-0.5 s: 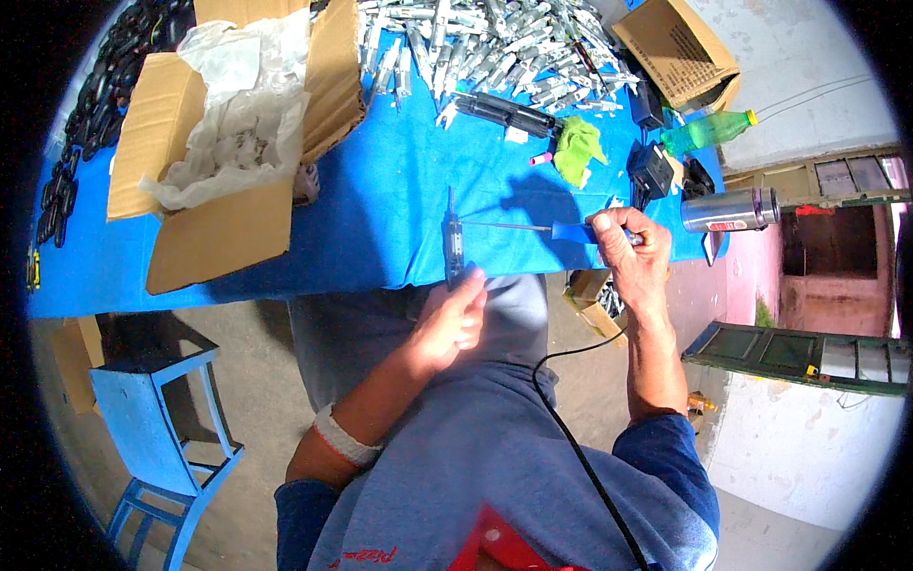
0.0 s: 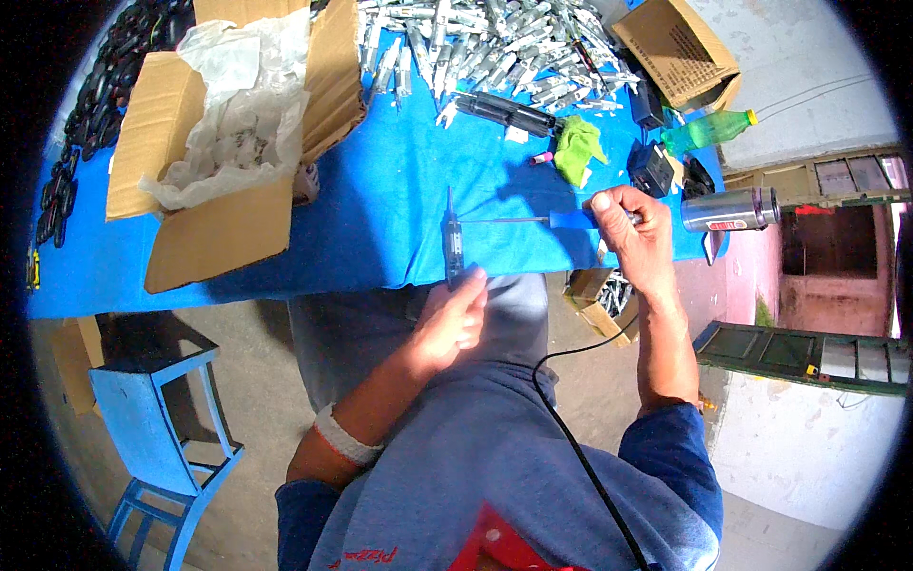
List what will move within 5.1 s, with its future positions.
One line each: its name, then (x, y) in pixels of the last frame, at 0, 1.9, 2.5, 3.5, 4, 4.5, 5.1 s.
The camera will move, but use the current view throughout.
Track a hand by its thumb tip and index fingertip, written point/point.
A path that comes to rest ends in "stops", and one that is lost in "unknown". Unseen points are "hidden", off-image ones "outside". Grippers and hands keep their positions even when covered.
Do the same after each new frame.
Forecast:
blue-handled screwdriver: (553, 218) (528, 188) (533, 190) (531, 195) (529, 190) (519, 172) (510, 176)
right hand: (598, 200)/(595, 215) (573, 154)/(579, 172) (574, 156)/(584, 184) (565, 164)/(565, 173) (567, 181)/(562, 173) (564, 187)/(559, 185) (488, 240)/(490, 230)

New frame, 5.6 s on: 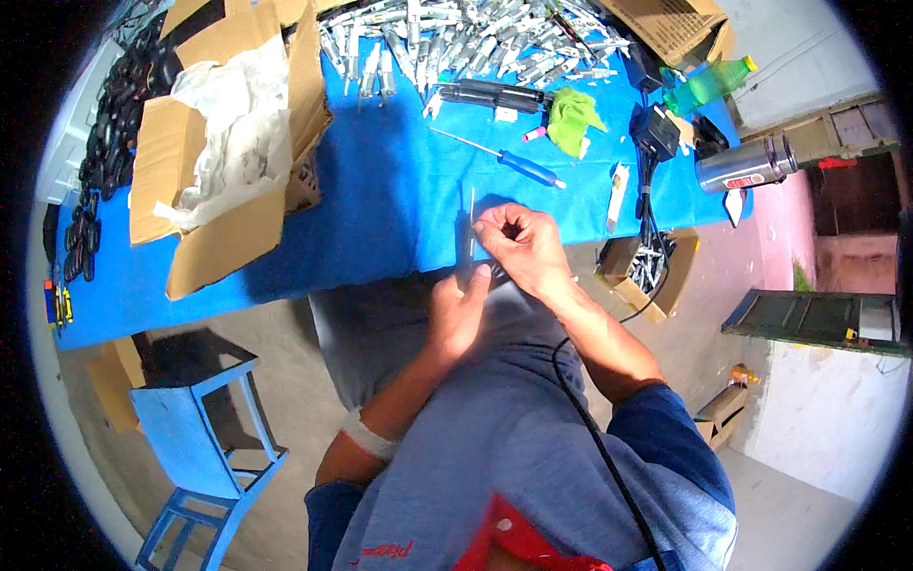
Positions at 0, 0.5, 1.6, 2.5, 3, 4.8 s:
slim dark tool with metal tip: (468, 248) (460, 243) (486, 252) (505, 306) (505, 316) (501, 330)
green cloth: (572, 120) (572, 120) (529, 272) (533, 312) (521, 310) (532, 286)
left hand: (483, 271)/(482, 289) (467, 267)/(478, 301) (494, 300)/(487, 296) (508, 327)/(506, 350) (487, 332)/(501, 360) (504, 354)/(495, 367)
right hand: (481, 228)/(483, 229) (512, 204)/(512, 205) (539, 261)/(541, 261) (534, 293)/(529, 294) (526, 284)/(522, 297) (524, 300)/(532, 288)

